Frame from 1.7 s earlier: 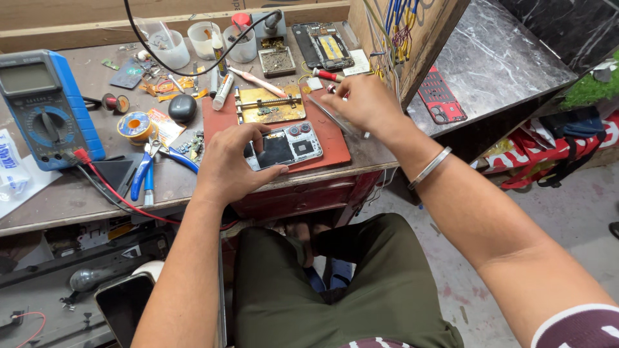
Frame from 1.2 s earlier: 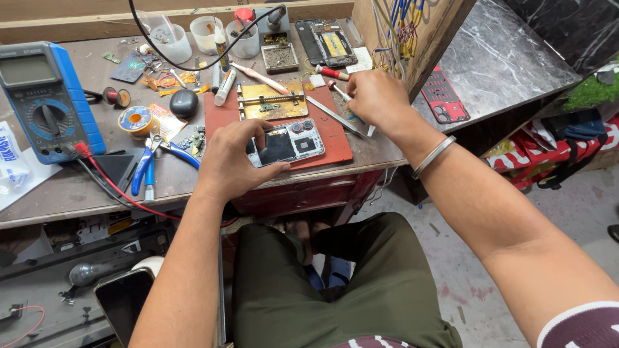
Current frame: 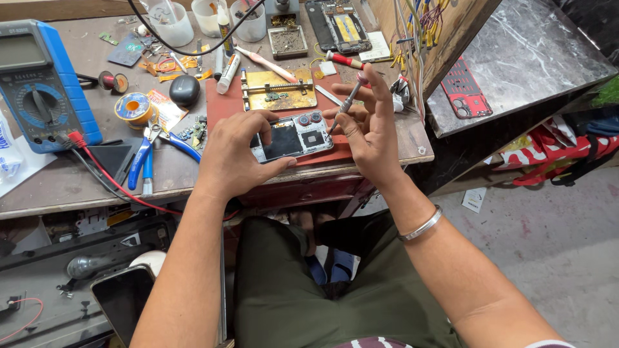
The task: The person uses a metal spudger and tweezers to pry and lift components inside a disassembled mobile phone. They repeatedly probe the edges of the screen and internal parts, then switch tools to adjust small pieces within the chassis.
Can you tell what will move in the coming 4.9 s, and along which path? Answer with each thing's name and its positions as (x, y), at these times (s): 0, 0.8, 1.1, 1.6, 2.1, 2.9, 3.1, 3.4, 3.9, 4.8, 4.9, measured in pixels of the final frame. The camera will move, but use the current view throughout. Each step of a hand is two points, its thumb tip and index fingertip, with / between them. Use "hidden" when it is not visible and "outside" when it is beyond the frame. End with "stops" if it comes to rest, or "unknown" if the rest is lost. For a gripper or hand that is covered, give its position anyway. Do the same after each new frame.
disassembled smartphone: (291, 138) (296, 147) (297, 145) (299, 144) (300, 145) (295, 150) (295, 151) (296, 151) (296, 149) (303, 150) (305, 151)
metal tweezers: (329, 96) (329, 96) (329, 96) (329, 96) (329, 96) (329, 96) (329, 96) (329, 96) (329, 96) (341, 147) (345, 149)
white screwdriver with red cap: (348, 101) (329, 133) (339, 129) (339, 132) (340, 134) (323, 145) (328, 140) (332, 142) (345, 118) (360, 132) (360, 132)
left hand: (291, 161)/(261, 142) (295, 165)/(271, 148) (297, 164)/(269, 148) (299, 163)/(273, 148) (301, 164)/(276, 149) (295, 168)/(271, 154) (296, 168)/(272, 154) (295, 168)/(272, 154) (296, 166)/(272, 154) (302, 166)/(279, 155) (304, 168)/(281, 157)
right hand: (340, 116)/(368, 68) (326, 128)/(326, 106) (339, 114)/(346, 93) (339, 125)/(348, 102) (334, 127)/(346, 106) (326, 136)/(335, 110) (320, 138)/(337, 102) (333, 133)/(348, 100) (348, 118)/(355, 80) (351, 133)/(349, 118) (354, 131)/(351, 116)

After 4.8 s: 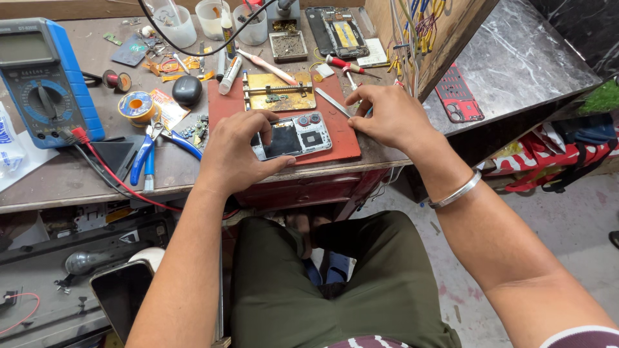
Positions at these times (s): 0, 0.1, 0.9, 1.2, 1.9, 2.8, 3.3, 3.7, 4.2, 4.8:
disassembled smartphone: (291, 137) (293, 139) (305, 140) (304, 138) (302, 141) (310, 142) (306, 143) stops
metal tweezers: (338, 106) (343, 110) (405, 151) (395, 153) (386, 152) (381, 182) (381, 172) (378, 170) (380, 166) (374, 162)
left hand: (290, 158)/(260, 142) (292, 161)/(263, 145) (304, 161)/(277, 145) (302, 160)/(275, 143) (301, 161)/(276, 146) (309, 162)/(284, 147) (306, 163)/(282, 148) (305, 163)/(281, 149) stops
right hand: (352, 122)/(350, 103) (356, 119)/(353, 100) (358, 144)/(369, 140) (357, 145)/(364, 144) (353, 145)/(354, 140) (350, 169)/(355, 165) (356, 159)/(360, 154) (351, 157)/(355, 154) (352, 154)/(355, 150) (348, 155)/(351, 147)

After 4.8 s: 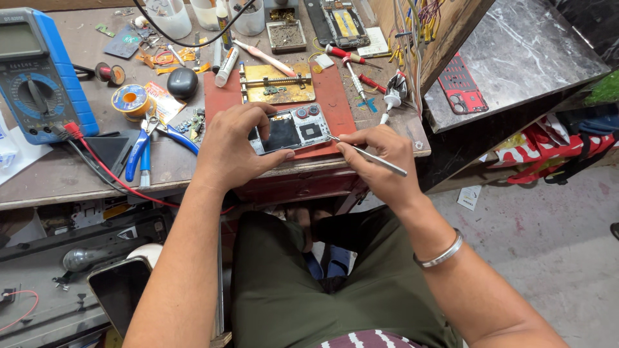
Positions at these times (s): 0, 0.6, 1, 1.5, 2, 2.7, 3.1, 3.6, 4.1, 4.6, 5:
disassembled smartphone: (289, 130) (287, 134) (286, 134) (287, 129) (296, 129) (293, 124) (317, 118) (330, 125) (328, 126) stops
metal tweezers: (370, 157) (376, 142) (375, 137) (370, 151) (354, 176) (382, 161) (516, 85) (551, 56) (550, 44) (547, 46) (446, 81)
left hand: (288, 154)/(257, 138) (286, 157)/(256, 141) (286, 157)/(256, 141) (287, 153)/(257, 137) (298, 154)/(264, 139) (291, 149)/(257, 134) (315, 141)/(284, 126) (327, 151)/(292, 136) (326, 153)/(288, 139) (323, 150)/(287, 135) (321, 150)/(291, 135)
right hand: (341, 148)/(345, 138) (347, 146)/(345, 136) (349, 145)/(345, 134) (342, 148)/(344, 138) (338, 153)/(343, 150) (361, 140)/(370, 135) (502, 64)/(509, 63) (534, 42)/(526, 41) (566, 24)/(524, 33) (592, 6)/(554, 4) (456, 109)/(447, 88)

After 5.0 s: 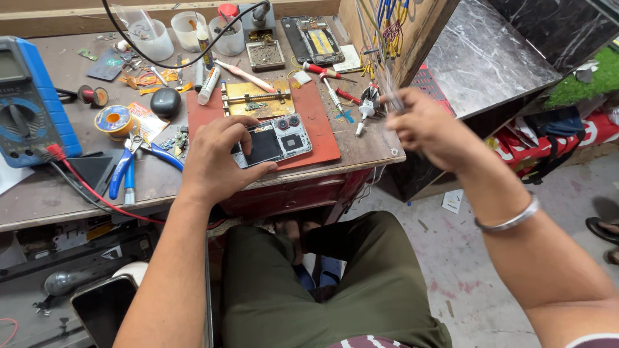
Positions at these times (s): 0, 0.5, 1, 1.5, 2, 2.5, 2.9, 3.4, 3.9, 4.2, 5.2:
disassembled smartphone: (271, 141) (267, 134) (271, 132) (279, 124) (285, 122) (281, 113) (235, 99) (286, 126) (288, 122) (284, 124) (310, 117)
metal tweezers: (395, 97) (313, 96) (329, 91) stops
small SIM card tray: hidden hidden hidden hidden hidden hidden hidden hidden (225, 118) (225, 118) (245, 107)
left hand: (270, 166)/(239, 154) (265, 160)/(235, 147) (269, 156)/(243, 142) (285, 147)/(260, 112) (266, 121)/(250, 92) (272, 129)/(242, 64) (264, 121)/(226, 86) (312, 131)/(286, 124) (272, 166)/(272, 146) (221, 147)/(220, 138) (247, 110)/(235, 106)
right hand: (390, 124)/(384, 105) (326, 111)/(315, 95) (306, 122)/(302, 96) (315, 125)/(315, 90) (329, 112)/(332, 87) (336, 114)/(344, 96) (353, 112)/(353, 102) (339, 122)/(338, 95) (316, 137)/(320, 107) (317, 125)/(319, 109) (356, 106)/(356, 95)

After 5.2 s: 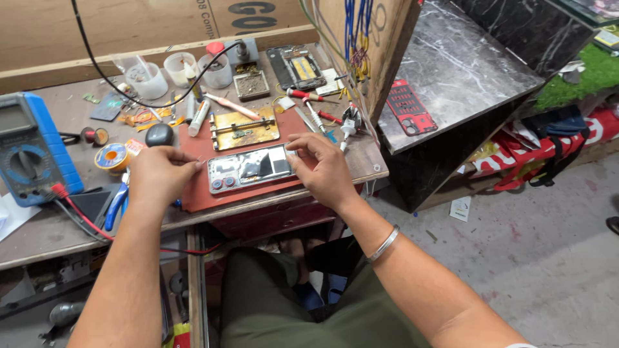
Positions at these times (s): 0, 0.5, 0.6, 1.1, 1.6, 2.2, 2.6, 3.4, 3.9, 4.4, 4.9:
disassembled smartphone: (253, 168) (260, 165) (260, 165) (260, 165) (260, 165) (204, 165) (205, 166) (208, 160) (207, 153) (204, 153) (201, 156)
small SIM card tray: (201, 161) (265, 158) (265, 154) (251, 152) (289, 139) (400, 64) (379, 75) hidden hidden hidden hidden
left hand: (203, 163)/(194, 160) (252, 171)/(255, 164) (258, 169)/(263, 161) (245, 166)/(247, 155) (177, 141)/(168, 131) (167, 156)/(158, 155) (167, 159)/(161, 158) (172, 151)/(165, 151) (169, 142)/(159, 145) (190, 159)/(171, 135) (194, 185)/(168, 137)
right hand: (291, 157)/(290, 148) (274, 163)/(267, 144) (274, 163)/(269, 152) (262, 160)/(255, 153) (300, 144)/(299, 134) (395, 56)/(398, 49) (377, 68)/(379, 65) (405, 41)/(388, 63) (222, 124)/(213, 99) (265, 82)/(263, 87) (267, 106)/(269, 94)

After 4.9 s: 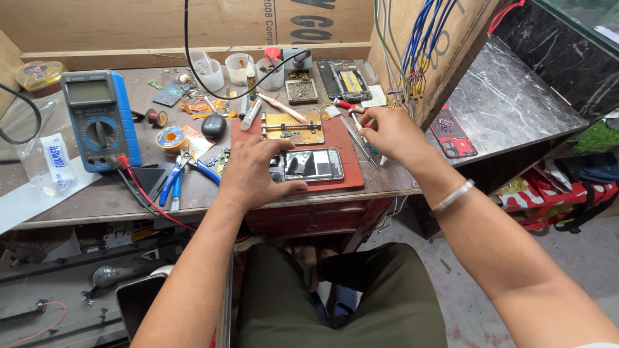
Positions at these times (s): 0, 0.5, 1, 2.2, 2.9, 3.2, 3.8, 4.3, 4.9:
disassembled smartphone: (304, 165) (298, 162) (295, 169) (289, 186) (288, 183) (291, 182) (296, 171) (304, 157) (306, 163)
white screwdriver with red cap: (359, 126) (353, 115) (367, 141) (364, 159) (362, 160) (364, 156) (359, 125) (342, 117) (338, 122)
left hand: (304, 188)/(290, 148) (296, 185)/(283, 146) (297, 189)/(283, 156) (291, 203)/(275, 177) (290, 199)/(272, 177) (291, 198)/(276, 176) (295, 187)/(280, 162) (294, 148)/(285, 141) (293, 152)/(286, 150)
right hand: (360, 132)/(361, 122) (351, 125)/(358, 103) (362, 149)/(358, 134) (358, 165)/(357, 159) (358, 162)/(354, 158) (362, 158)/(361, 153) (343, 144)/(365, 114) (335, 127)/(361, 87) (326, 133)/(340, 107)

